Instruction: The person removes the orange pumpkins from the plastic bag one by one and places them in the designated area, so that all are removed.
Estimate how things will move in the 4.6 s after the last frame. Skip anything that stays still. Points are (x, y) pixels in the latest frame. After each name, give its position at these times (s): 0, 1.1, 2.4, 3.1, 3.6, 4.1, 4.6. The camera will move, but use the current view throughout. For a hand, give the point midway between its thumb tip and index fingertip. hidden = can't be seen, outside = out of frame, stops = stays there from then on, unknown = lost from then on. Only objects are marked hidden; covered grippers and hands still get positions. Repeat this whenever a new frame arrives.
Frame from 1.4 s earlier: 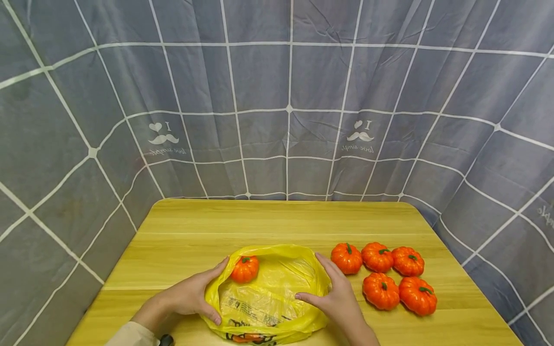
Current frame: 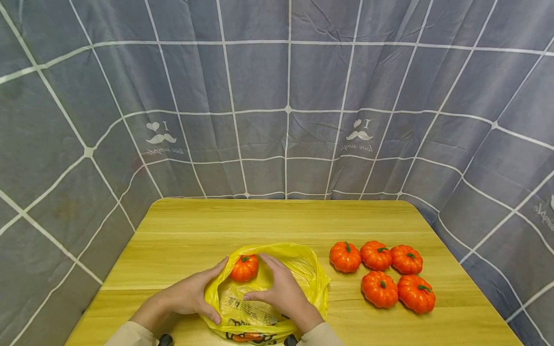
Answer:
small orange pumpkin: (245, 268) (245, 267) (258, 271) (301, 267) (337, 275) (347, 283) hidden
right hand: (247, 275) (242, 267) (258, 272) (303, 270) (338, 278) (348, 286) unknown

